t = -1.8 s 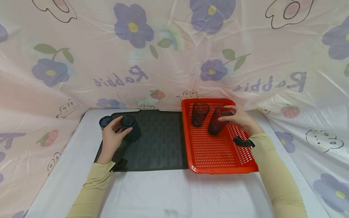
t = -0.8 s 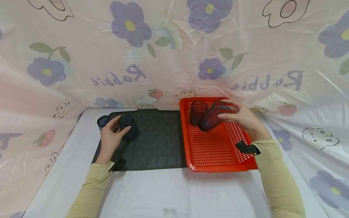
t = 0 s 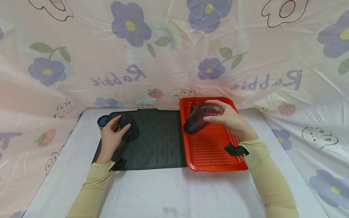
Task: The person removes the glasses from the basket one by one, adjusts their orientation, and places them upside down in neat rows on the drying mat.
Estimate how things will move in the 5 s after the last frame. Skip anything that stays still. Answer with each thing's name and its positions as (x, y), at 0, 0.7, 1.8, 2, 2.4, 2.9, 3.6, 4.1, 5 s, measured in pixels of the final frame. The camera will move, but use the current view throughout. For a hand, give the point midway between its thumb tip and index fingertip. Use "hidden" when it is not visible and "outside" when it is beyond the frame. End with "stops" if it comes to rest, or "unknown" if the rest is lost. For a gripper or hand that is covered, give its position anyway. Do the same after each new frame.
dark translucent drinking glass: (197, 118) (186, 117) (174, 117) (173, 117) (173, 116) (173, 115) (173, 116) (171, 117) (167, 118)
left hand: (125, 120) (125, 121) (124, 120) (130, 117) (142, 113) (155, 116) (161, 117) (162, 120) (157, 117)
right hand: (207, 110) (195, 107) (186, 108) (186, 108) (187, 107) (187, 107) (186, 108) (184, 110) (183, 112)

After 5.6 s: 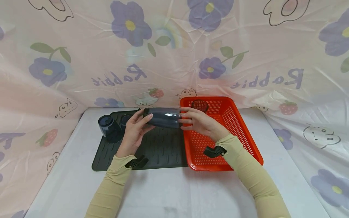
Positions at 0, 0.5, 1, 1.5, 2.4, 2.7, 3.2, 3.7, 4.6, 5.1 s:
dark translucent drinking glass: (163, 118) (157, 120) (151, 125) (146, 127) (146, 128) (145, 126) (145, 126) (146, 126) stops
left hand: (149, 112) (145, 114) (140, 118) (140, 120) (147, 119) stops
right hand: (182, 112) (194, 106) (207, 106) (213, 107) (217, 100) (217, 97) (214, 95) (213, 94) (209, 96) (206, 98)

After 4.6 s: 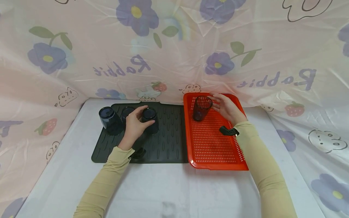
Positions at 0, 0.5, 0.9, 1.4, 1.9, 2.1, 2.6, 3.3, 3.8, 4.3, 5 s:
dark translucent drinking glass: (202, 108) (202, 108) (202, 109) (202, 109) (203, 111) (203, 113) (207, 115) (210, 108) (205, 105) (196, 106) (183, 111)
right hand: (214, 93) (211, 95) (206, 98) (203, 103) (205, 104) (206, 105) (210, 106) (219, 100) (217, 97) (208, 98) (195, 101)

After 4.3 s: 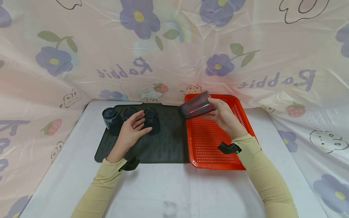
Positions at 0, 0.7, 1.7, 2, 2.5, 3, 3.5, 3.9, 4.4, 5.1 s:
dark translucent drinking glass: (197, 106) (184, 111) (180, 113) (178, 113) (173, 114) (168, 113) (169, 115) (173, 119) stops
left hand: (148, 119) (160, 118) (172, 118) (170, 115) (165, 110) (162, 108) (166, 112) (171, 116) (173, 118) (174, 116)
right hand: (208, 99) (196, 101) (193, 104) (192, 108) (188, 117) (199, 111) (212, 111) (214, 112) stops

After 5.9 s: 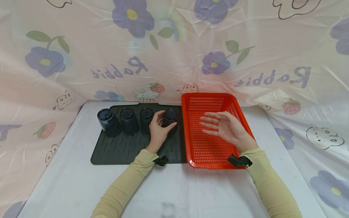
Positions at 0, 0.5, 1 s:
left hand: (172, 118) (168, 120) (158, 129)

